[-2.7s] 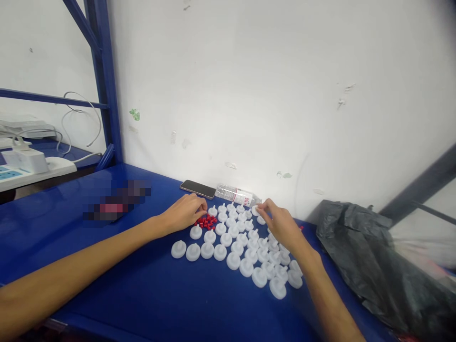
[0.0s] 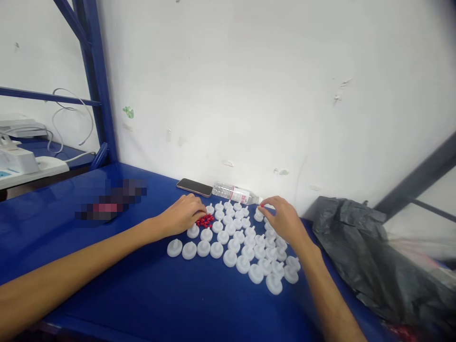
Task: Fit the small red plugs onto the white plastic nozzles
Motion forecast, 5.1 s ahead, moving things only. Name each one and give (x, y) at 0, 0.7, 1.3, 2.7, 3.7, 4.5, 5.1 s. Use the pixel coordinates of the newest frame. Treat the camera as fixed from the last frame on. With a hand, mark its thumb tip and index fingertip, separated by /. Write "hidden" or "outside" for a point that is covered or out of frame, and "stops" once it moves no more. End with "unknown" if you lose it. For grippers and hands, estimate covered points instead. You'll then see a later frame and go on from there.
white plastic nozzle: hidden (269, 219) (265, 204) (229, 213) (224, 217) (223, 213) (273, 204)
small red plug: (259, 208) (260, 218) stops
small red plug: hidden hidden (206, 207) (218, 214) (215, 211) (215, 211) (251, 214)
left hand: (206, 212)/(207, 216) (203, 215)/(203, 219) (207, 207)/(207, 210) (221, 220)/(225, 216) (214, 209)/(217, 218) (212, 211)/(209, 224) (207, 214)/(209, 216)
right hand: (262, 207)/(261, 207) (271, 214)/(275, 220) (268, 204)/(266, 205) (227, 219)/(222, 207) (220, 224)/(218, 209) (223, 222)/(217, 207) (270, 202)/(271, 198)

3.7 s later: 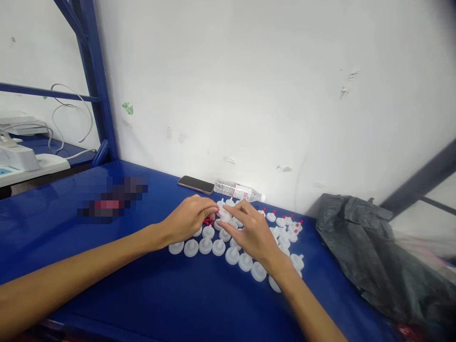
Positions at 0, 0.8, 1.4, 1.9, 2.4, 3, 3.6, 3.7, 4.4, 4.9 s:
white plastic nozzle: (226, 215) (224, 211) (277, 201) (273, 219) stops
white plastic nozzle: hidden hidden hidden hidden hidden (280, 221) (247, 207) (242, 212) (233, 220) (232, 216)
small red plug: (217, 209) (216, 208) (253, 211) (274, 213) (272, 217) stops
small red plug: hidden hidden hidden hidden hidden (211, 203) (220, 204) (221, 207) (220, 210) (219, 212)
left hand: (215, 207)/(219, 216) (214, 208)/(210, 222) (208, 211)/(211, 214) (209, 216)/(210, 218) (211, 210)/(209, 213) (210, 205)/(212, 206) (219, 209)/(222, 207) (220, 213)/(224, 210) (223, 224)/(227, 225) (220, 213)/(220, 216)
right hand: (222, 222)/(219, 206) (224, 220)/(219, 205) (273, 199)/(273, 195) (272, 214)/(272, 215) (269, 215)/(273, 219) (283, 218)/(284, 220) (242, 209)/(246, 204) (233, 215)/(239, 207) (218, 226)/(229, 216) (221, 221)/(229, 217)

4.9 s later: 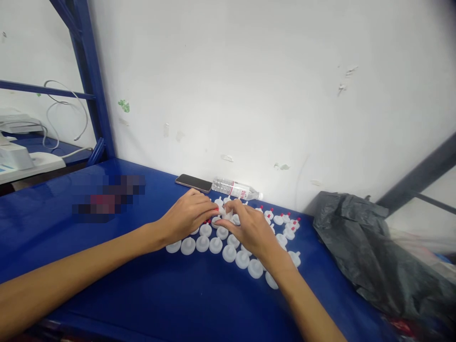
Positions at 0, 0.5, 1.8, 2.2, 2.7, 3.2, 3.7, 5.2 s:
white plastic nozzle: (229, 215) (222, 212) (282, 205) (279, 224) (279, 226) hidden hidden hidden
white plastic nozzle: hidden hidden hidden hidden hidden hidden (269, 229) (265, 214)
left hand: (217, 211)/(217, 215) (216, 212)/(209, 223) (205, 205)/(204, 209) (203, 206)/(203, 209) (204, 207)/(206, 209) (204, 209)/(205, 211) (204, 211)/(202, 213) (207, 202)/(208, 201)
right hand: (218, 219)/(226, 215) (222, 216)/(223, 220) (280, 197)/(283, 202) (282, 219)/(281, 222) (274, 213)/(277, 216) unknown

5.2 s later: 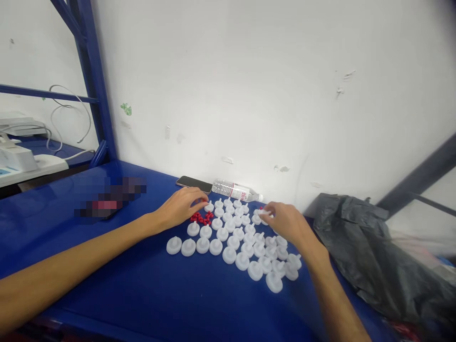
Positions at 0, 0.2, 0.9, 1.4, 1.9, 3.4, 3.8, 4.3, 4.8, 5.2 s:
white plastic nozzle: (264, 216) (253, 199) (225, 214) (221, 210) (220, 213) (268, 230) hidden hidden hidden hidden
white plastic nozzle: hidden hidden hidden hidden hidden hidden hidden (247, 216) (234, 223) (230, 221)
small red plug: (207, 200) (209, 202) (217, 211) (214, 205) (214, 208) hidden hidden hidden hidden hidden
small red plug: hidden hidden hidden hidden hidden hidden hidden (194, 191) (218, 207) (222, 216)
left hand: (207, 203)/(208, 202) (210, 204)/(210, 203) (214, 212)/(218, 211) (212, 207)/(215, 210) (210, 209)/(210, 217) (191, 200)/(188, 202) (190, 201)/(189, 204) (197, 193)/(198, 194) (218, 207)/(220, 208) (221, 215)/(225, 217)
right hand: (262, 214)/(264, 213) (252, 204)/(252, 198) (223, 219)/(223, 205) (220, 220)/(216, 202) (219, 222)/(213, 207) (268, 222)/(271, 229) (249, 219)/(242, 218) (248, 218)/(243, 220) (233, 225)/(227, 221) (231, 229)/(226, 227)

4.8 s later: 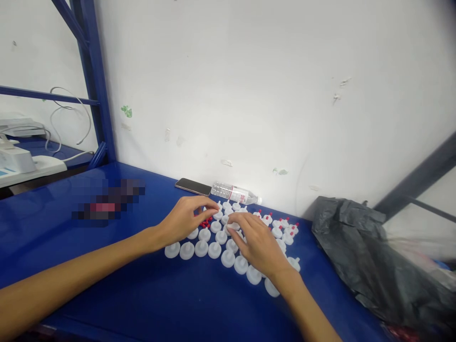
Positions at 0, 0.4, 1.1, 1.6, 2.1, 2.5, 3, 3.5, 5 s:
white plastic nozzle: (234, 226) (229, 224) (225, 224) (224, 227) (280, 204) (305, 218) (299, 245) stops
white plastic nozzle: hidden hidden hidden hidden hidden hidden hidden (244, 212) (226, 221)
small red plug: (217, 210) (222, 218) (219, 221) (218, 222) hidden hidden hidden (304, 240) (304, 240)
small red plug: hidden hidden hidden hidden hidden hidden hidden (191, 201) (218, 218)
left hand: (217, 210)/(219, 211) (220, 218)/(225, 220) (215, 220)/(215, 230) (216, 219)/(214, 232) (195, 193)/(197, 196) (190, 202)/(188, 203) (189, 204)/(188, 207) (191, 200)/(190, 203) (216, 218)/(216, 222)
right hand: (232, 229)/(226, 224) (231, 233)/(226, 231) (235, 235)/(219, 231) (234, 236)/(220, 240) (283, 211)/(270, 203) (305, 217)/(299, 211) (297, 230)/(300, 232) (246, 212)/(242, 210) (222, 229)/(219, 221)

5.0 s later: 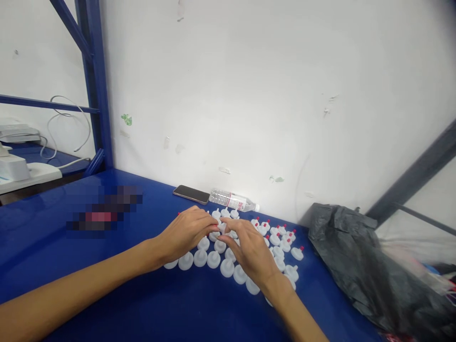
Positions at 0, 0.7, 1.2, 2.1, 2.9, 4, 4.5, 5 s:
white plastic nozzle: (226, 230) (220, 229) (277, 219) (272, 232) (272, 233) (271, 229) hidden hidden
white plastic nozzle: hidden hidden hidden hidden hidden hidden (236, 223) (231, 231)
small red plug: hidden hidden hidden hidden hidden (193, 203) (200, 205) (212, 215)
left hand: (216, 227)/(216, 231) (215, 224)/(212, 235) (189, 192)/(195, 197) (181, 212)/(183, 216) (179, 213)/(186, 214) (186, 205)/(194, 207) (201, 205)/(200, 209) (214, 215)/(214, 216)
right hand: (221, 238)/(218, 230) (220, 236)/(212, 234) (274, 216)/(269, 215) (270, 222)/(266, 221) (270, 225)/(265, 225) (265, 219)/(262, 220) (239, 226)/(231, 223) (229, 231)/(223, 230)

